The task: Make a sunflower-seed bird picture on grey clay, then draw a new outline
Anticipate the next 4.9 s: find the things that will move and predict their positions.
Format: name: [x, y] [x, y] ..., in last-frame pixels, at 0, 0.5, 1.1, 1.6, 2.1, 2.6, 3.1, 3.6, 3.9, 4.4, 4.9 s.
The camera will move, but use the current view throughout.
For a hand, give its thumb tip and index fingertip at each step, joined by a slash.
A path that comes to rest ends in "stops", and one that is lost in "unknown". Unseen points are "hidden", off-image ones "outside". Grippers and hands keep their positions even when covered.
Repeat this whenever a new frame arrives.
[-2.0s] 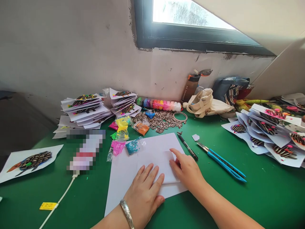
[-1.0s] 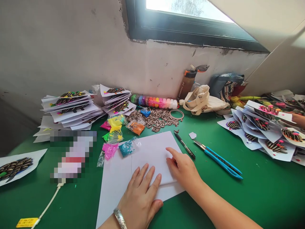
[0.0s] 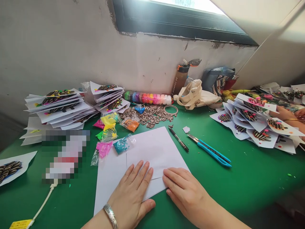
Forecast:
blue utility knife: [211, 151] [211, 151] [211, 151] [211, 151] [204, 146] [179, 155] [177, 152] [173, 148] [173, 150] [176, 161] [175, 162]
small folded white paper: [150, 156] [150, 158] [148, 161] [147, 158] [143, 149] [142, 149] [142, 149] [142, 148] hidden hidden hidden
left hand: [151, 198]/[155, 171] [140, 209]/[145, 181] [126, 216]/[130, 189] [159, 207]/[160, 174] [153, 182]/[152, 160] stops
right hand: [170, 187]/[162, 180] [157, 193]/[153, 183] [174, 184]/[166, 179] [189, 169]/[184, 158] [208, 151]/[207, 145] [191, 160]/[182, 153] [187, 158]/[180, 150] [183, 153]/[176, 146] [183, 153]/[174, 147] [188, 164]/[177, 158] [187, 166]/[176, 159]

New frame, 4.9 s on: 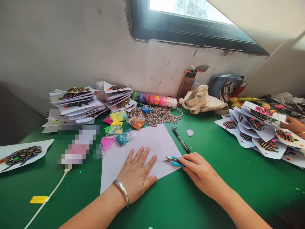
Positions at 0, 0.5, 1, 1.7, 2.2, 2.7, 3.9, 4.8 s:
blue utility knife: [177, 162] [177, 164] [175, 165] [168, 167] [160, 168] [157, 171] [171, 187] [212, 156]
black pen: [181, 141] [181, 141] [181, 141] [181, 141] [181, 141] [181, 141] [181, 141] [173, 129]
right hand: [188, 166]/[178, 159] [189, 170]/[178, 161] [185, 170]/[175, 162] [179, 172]/[170, 165] [173, 174]/[163, 166] [168, 175]/[158, 169] [188, 189]/[176, 182] [180, 138]/[172, 130]

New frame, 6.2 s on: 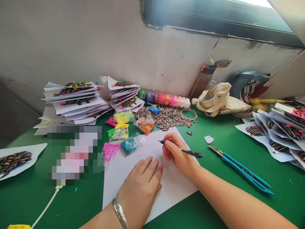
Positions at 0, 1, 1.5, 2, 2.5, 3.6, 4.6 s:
black pen: [182, 150] [178, 144] [177, 166] [174, 163] [173, 164] [173, 161] [180, 157]
small folded white paper: [156, 164] [159, 170] [161, 173] [161, 172] [161, 171] stops
left hand: [159, 183]/[163, 167] [150, 178]/[154, 170] [145, 179]/[144, 182] [143, 177]/[145, 179] [143, 175]/[148, 175] stops
right hand: [166, 143]/[164, 144] [164, 145]/[163, 148] [162, 162]/[161, 161] [160, 164]/[158, 163] [158, 164]/[156, 164] [159, 161]/[157, 161] [166, 153]/[164, 156]

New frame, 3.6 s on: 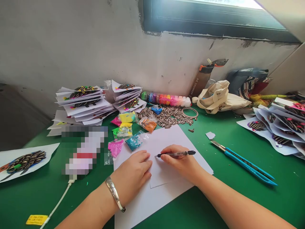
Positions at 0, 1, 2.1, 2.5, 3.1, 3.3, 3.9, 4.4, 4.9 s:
black pen: [176, 154] [182, 150] [196, 142] [198, 142] [186, 155] [183, 159] [189, 151] [194, 142] [195, 140]
right hand: [163, 155]/[161, 156] [169, 148]/[167, 151] [184, 144]/[185, 150] [188, 146]/[189, 151] [172, 158]/[170, 160] [168, 163]/[165, 163] [180, 159]/[179, 162] [186, 150]/[187, 153] [187, 146]/[189, 150]

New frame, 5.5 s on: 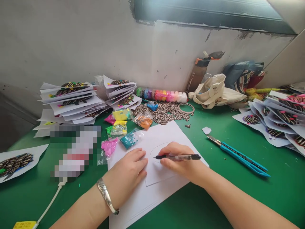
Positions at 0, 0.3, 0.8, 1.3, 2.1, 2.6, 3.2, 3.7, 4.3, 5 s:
black pen: [178, 157] [175, 160] [172, 161] [172, 165] [176, 161] [179, 157] [188, 148] [191, 154] [190, 162] [192, 161]
right hand: [164, 160]/[160, 156] [161, 162]/[156, 158] [158, 162]/[155, 160] [157, 169]/[152, 166] [161, 164]/[159, 165] [165, 160]/[165, 163] [173, 151]/[173, 156] [177, 157]/[175, 161] [174, 164]/[172, 167] [176, 162]/[175, 167]

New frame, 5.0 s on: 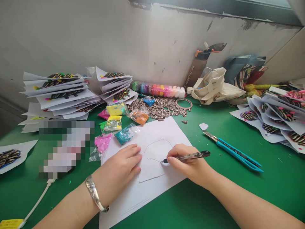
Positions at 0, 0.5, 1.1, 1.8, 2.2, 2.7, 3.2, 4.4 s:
black pen: [186, 157] [187, 157] [197, 147] [192, 151] [193, 148] [192, 151] [192, 151] [191, 142]
right hand: [170, 159]/[169, 164] [172, 160]/[172, 166] [180, 149]/[180, 155] [178, 153]/[180, 160] [178, 151]/[178, 157] [179, 154]/[181, 161] [179, 155]/[180, 162] [196, 140]/[180, 133]

